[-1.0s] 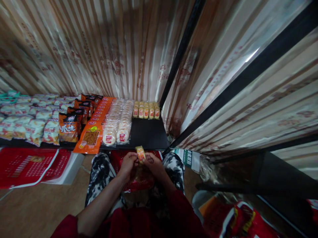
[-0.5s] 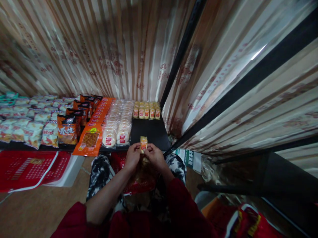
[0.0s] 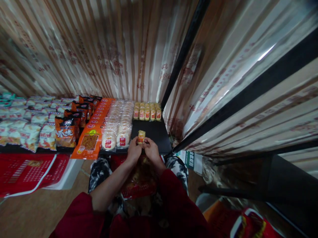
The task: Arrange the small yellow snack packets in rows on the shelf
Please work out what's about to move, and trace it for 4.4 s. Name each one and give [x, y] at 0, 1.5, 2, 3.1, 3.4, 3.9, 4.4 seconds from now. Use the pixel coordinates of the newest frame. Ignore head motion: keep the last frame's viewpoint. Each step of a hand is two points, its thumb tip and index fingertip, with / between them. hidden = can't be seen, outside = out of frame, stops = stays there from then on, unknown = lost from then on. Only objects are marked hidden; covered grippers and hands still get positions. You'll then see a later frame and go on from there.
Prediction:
small yellow snack packet: [141, 138] [138, 121] [138, 118] stops
right hand: [144, 143]/[142, 139] [140, 125]/[138, 122] stops

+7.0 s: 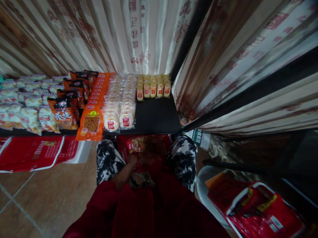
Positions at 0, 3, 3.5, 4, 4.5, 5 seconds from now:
small yellow snack packet: hidden [138, 159] [139, 158] [140, 155] [141, 153] [144, 154]

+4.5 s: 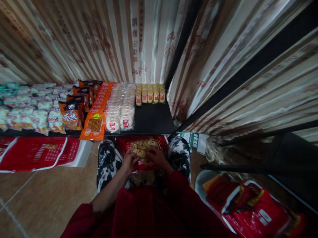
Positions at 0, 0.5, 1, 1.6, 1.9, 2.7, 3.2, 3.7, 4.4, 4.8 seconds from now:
small yellow snack packet: [140, 153] [142, 153] [143, 155] [144, 157] [143, 156] [141, 152] [140, 148] [143, 145] [147, 135] [149, 126]
left hand: [136, 154]/[134, 149] [137, 158]/[135, 153] [142, 161]/[138, 158] [141, 160]/[140, 156] [140, 159]/[140, 155] [134, 153]/[137, 152] [132, 150]/[134, 150] [139, 147]/[139, 145] [145, 137]/[146, 132] [147, 132]/[147, 126]
right hand: [148, 153]/[146, 152] [149, 147]/[147, 147] [148, 146]/[146, 145] [147, 145]/[144, 145] [149, 143]/[143, 147] [147, 146]/[144, 144] [148, 150]/[146, 147] [148, 152]/[148, 151] [149, 139]/[148, 137] [150, 131]/[150, 129]

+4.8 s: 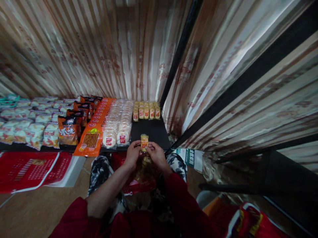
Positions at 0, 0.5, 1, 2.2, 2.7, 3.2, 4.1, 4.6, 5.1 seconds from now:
small yellow snack packet: [145, 142] [145, 135] [144, 127] [143, 116] [142, 113] stops
left hand: [142, 149]/[142, 142] [144, 141]/[145, 134] [145, 134]/[143, 128] [146, 123]/[144, 118] [144, 121]/[143, 116] stops
right hand: [146, 147]/[145, 145] [147, 140]/[146, 137] [146, 134]/[145, 130] [145, 126]/[145, 120] [145, 123]/[144, 117] [145, 123]/[144, 117] unknown

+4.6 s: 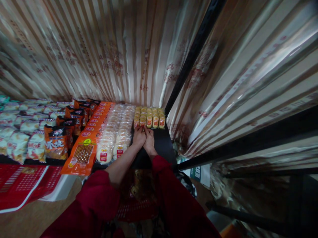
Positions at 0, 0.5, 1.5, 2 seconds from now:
right hand: [144, 134]/[143, 127] [144, 131]/[143, 129] [145, 155]/[142, 149] [144, 166]/[140, 158]

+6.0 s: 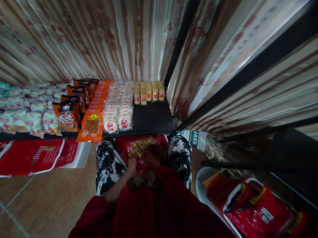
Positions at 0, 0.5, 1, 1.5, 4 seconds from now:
left hand: [139, 158]/[137, 154] [139, 158]/[138, 151] [140, 156]/[135, 149] [140, 155]/[135, 148] [139, 152]/[137, 147]

